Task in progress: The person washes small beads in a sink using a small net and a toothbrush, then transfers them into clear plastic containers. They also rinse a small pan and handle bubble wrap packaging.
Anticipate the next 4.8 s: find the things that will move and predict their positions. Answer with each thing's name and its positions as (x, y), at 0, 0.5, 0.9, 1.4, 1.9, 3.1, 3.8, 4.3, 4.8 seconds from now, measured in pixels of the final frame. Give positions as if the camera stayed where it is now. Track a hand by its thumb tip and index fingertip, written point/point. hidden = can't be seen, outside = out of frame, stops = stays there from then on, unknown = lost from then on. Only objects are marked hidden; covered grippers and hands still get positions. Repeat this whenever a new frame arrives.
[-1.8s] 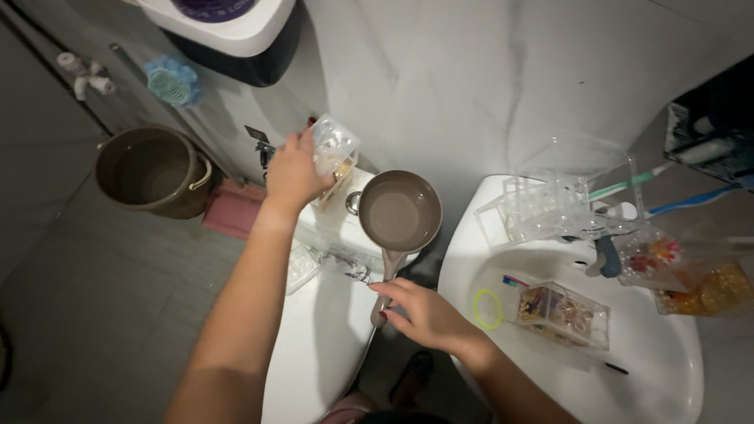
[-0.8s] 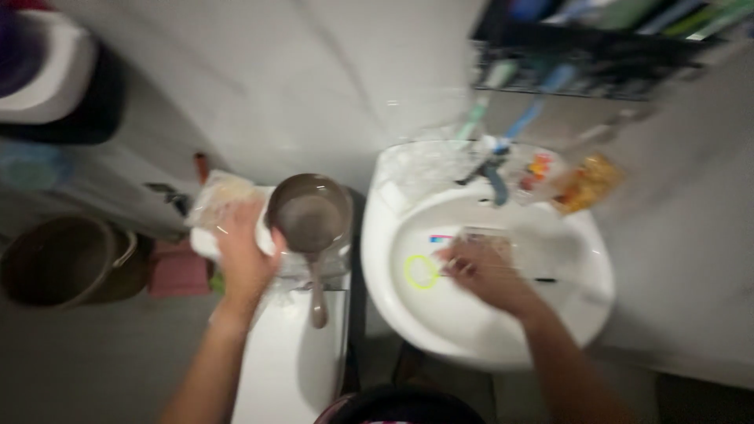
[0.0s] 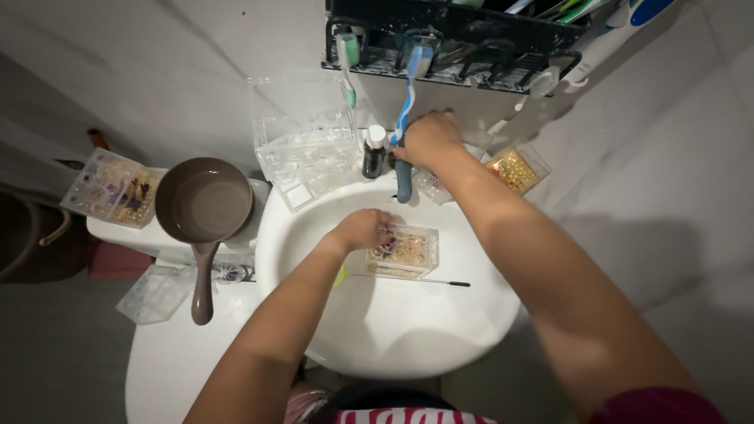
small clear tank for gold beads: (401, 253) (402, 250) (403, 256) (395, 254) (408, 253) (346, 242) (374, 258) (393, 251) (389, 256)
clear studded tank lid: (404, 245) (404, 245) (389, 240) (404, 246) (498, 260) (455, 292) stops
small yellow-green net: (341, 276) (341, 276) (341, 276) (341, 276) (341, 276) (335, 274) (398, 236) (411, 218) (421, 242)
purple plastic plant ornament: (386, 244) (386, 244) (386, 244) (386, 244) (386, 244) (323, 232) (355, 246) (372, 240) (376, 237)
left hand: (386, 239)/(391, 224) (384, 259)/(383, 208) (386, 272)/(378, 207) (376, 282)/(374, 210) (388, 276)/(388, 213) (336, 274)/(319, 222) (357, 284)/(354, 235) (374, 271)/(375, 225) (376, 247)/(381, 239)
right hand: (398, 153)/(412, 145) (429, 217)/(433, 206) (399, 269)/(398, 222) (416, 272)/(411, 215) (482, 271)/(498, 204) (400, 303)/(389, 283) (486, 282)/(465, 267) (487, 251)/(468, 239) (490, 270)/(473, 259)

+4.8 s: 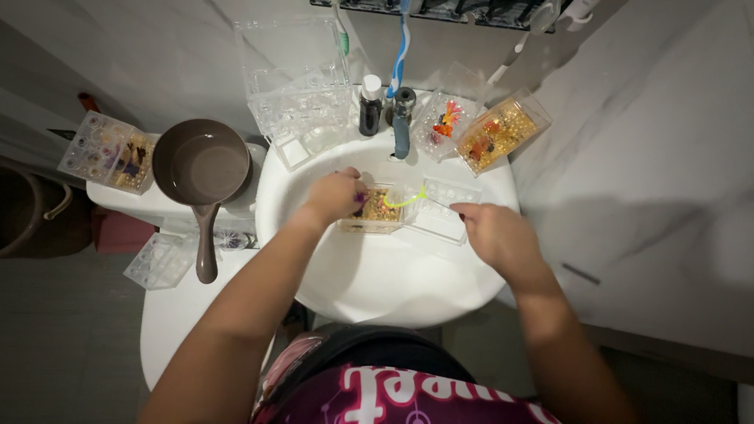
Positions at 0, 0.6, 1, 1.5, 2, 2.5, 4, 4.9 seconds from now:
small yellow-green net: (404, 197) (387, 201) (384, 202) (373, 204) (363, 212) (360, 208) (368, 206) (362, 212)
purple plastic plant ornament: (360, 198) (365, 209) (341, 181) (321, 187) (324, 205) (324, 203) (326, 209) (329, 208)
left hand: (359, 204)/(364, 195) (356, 200)/(357, 197) (322, 175)/(319, 176) (310, 177)/(306, 177) (317, 200)/(314, 199) (313, 202)/(314, 190) (317, 199)/(322, 189) (324, 192)/(329, 181)
right hand: (470, 217)/(454, 209) (460, 207)/(437, 205) (455, 202)/(434, 201) (419, 203)/(412, 202) (417, 201)/(402, 202) (417, 193)/(404, 198) (422, 194)/(416, 198) (409, 201)/(410, 203)

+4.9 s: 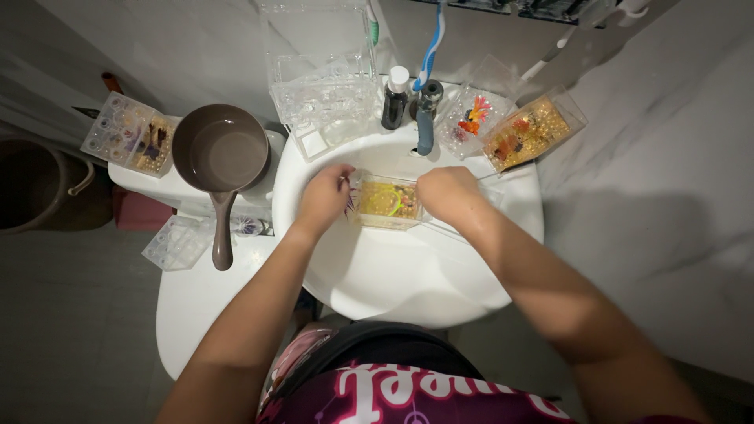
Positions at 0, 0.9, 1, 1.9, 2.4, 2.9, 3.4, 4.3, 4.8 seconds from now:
small yellow-green net: (383, 203) (385, 195) (385, 195) (398, 195) (335, 192) (308, 192) (178, 153) (187, 148) (171, 148)
purple plastic plant ornament: (350, 198) (331, 178) stops
left hand: (344, 181)/(350, 170) (371, 168)/(383, 164) (371, 166)/(383, 164) (402, 190)/(410, 175) (338, 176)/(353, 165) (319, 182)/(330, 171) (190, 132)/(212, 125) (196, 140)/(215, 142) (164, 138)/(168, 125)
right hand: (432, 194)/(433, 195) (447, 210)/(428, 208) (449, 210)/(430, 208) (455, 210)/(437, 201) (408, 207)/(392, 200) (379, 210)/(364, 203) (273, 174)/(254, 167) (254, 159)/(244, 153) (284, 181)/(262, 164)

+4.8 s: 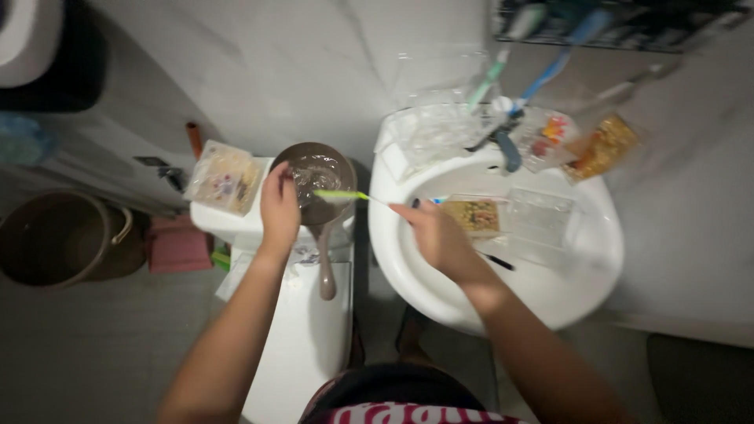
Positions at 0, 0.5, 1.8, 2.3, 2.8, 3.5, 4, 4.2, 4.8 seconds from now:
small clear tank for gold beads: (471, 219) (463, 224) (509, 269) (516, 267) (567, 257) (523, 240) (528, 233) (528, 236) (548, 252)
small yellow-green net: (339, 196) (489, 269) (571, 263) stops
left hand: (291, 182)/(292, 169) (461, 248)/(454, 195) (472, 232)/(483, 240) (470, 235)/(472, 245) (489, 229)/(488, 229) (484, 206)/(481, 208) (467, 198)/(467, 202) (455, 211)/(446, 210) (469, 234)/(458, 235)
right hand: (421, 223)/(398, 207) (536, 295)/(520, 285) (557, 288)/(559, 227) (541, 259)/(542, 229) (591, 253)/(585, 211) (558, 166)/(553, 150) (516, 143)/(523, 130) (521, 146)/(516, 130) (569, 144)/(560, 137)

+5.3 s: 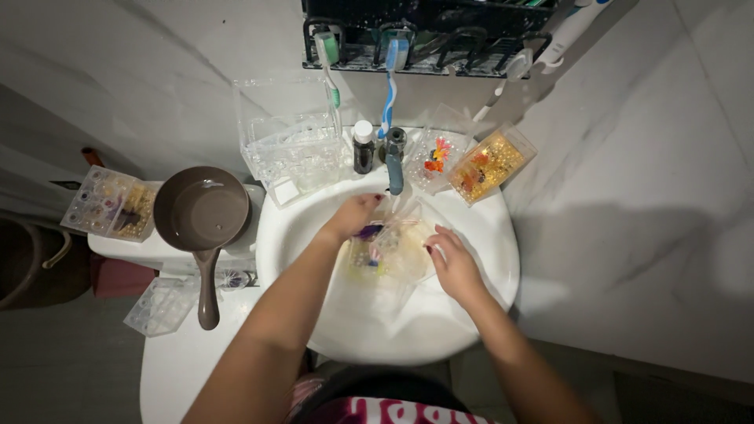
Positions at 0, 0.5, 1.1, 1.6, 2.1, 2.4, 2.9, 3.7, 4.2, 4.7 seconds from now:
clear studded tank lid: (410, 239) (417, 231) (403, 234) (395, 223) (386, 221) (390, 217) (410, 226) stops
left hand: (375, 197)/(379, 200) (398, 209)/(401, 223) (389, 206)/(391, 211) (384, 210)/(391, 208) (383, 213)/(392, 210) (377, 216)/(384, 243) (400, 218)/(401, 214) (396, 208)/(398, 212) (396, 204)/(400, 211) (391, 194)/(403, 209)
right hand: (433, 253)/(430, 246) (440, 249)/(435, 239) (428, 249)/(422, 233) (400, 217)/(390, 226) (412, 204)/(396, 207) (415, 199)/(404, 200) (427, 209)/(418, 208) (439, 210)/(430, 204) (431, 212)/(424, 204) (438, 215)/(429, 206)

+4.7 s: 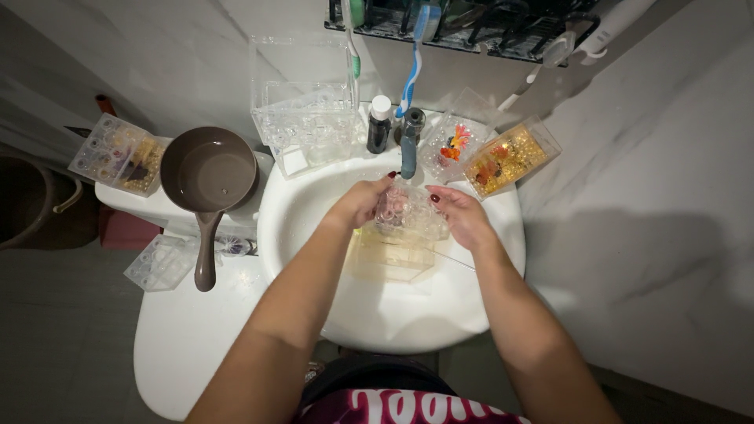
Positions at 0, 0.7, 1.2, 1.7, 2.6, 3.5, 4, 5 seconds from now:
empty clear plastic tank: (300, 73) (300, 73) (300, 73) (300, 73) hidden hidden (87, 309) (334, 188)
left hand: (390, 174)/(402, 191) (387, 189)/(379, 206) (261, 174)/(217, 123) (273, 202)/(237, 150) (96, 189)/(79, 171) (166, 288)/(133, 250) (106, 327)/(58, 289) (327, 206)/(284, 153)
right hand: (437, 201)/(429, 191) (440, 212)/(433, 199) (403, 204)/(396, 181) (281, 152)/(262, 109) (368, 276)/(353, 255) (261, 215)/(257, 186) (412, 157)/(405, 156) (418, 178)/(404, 176)

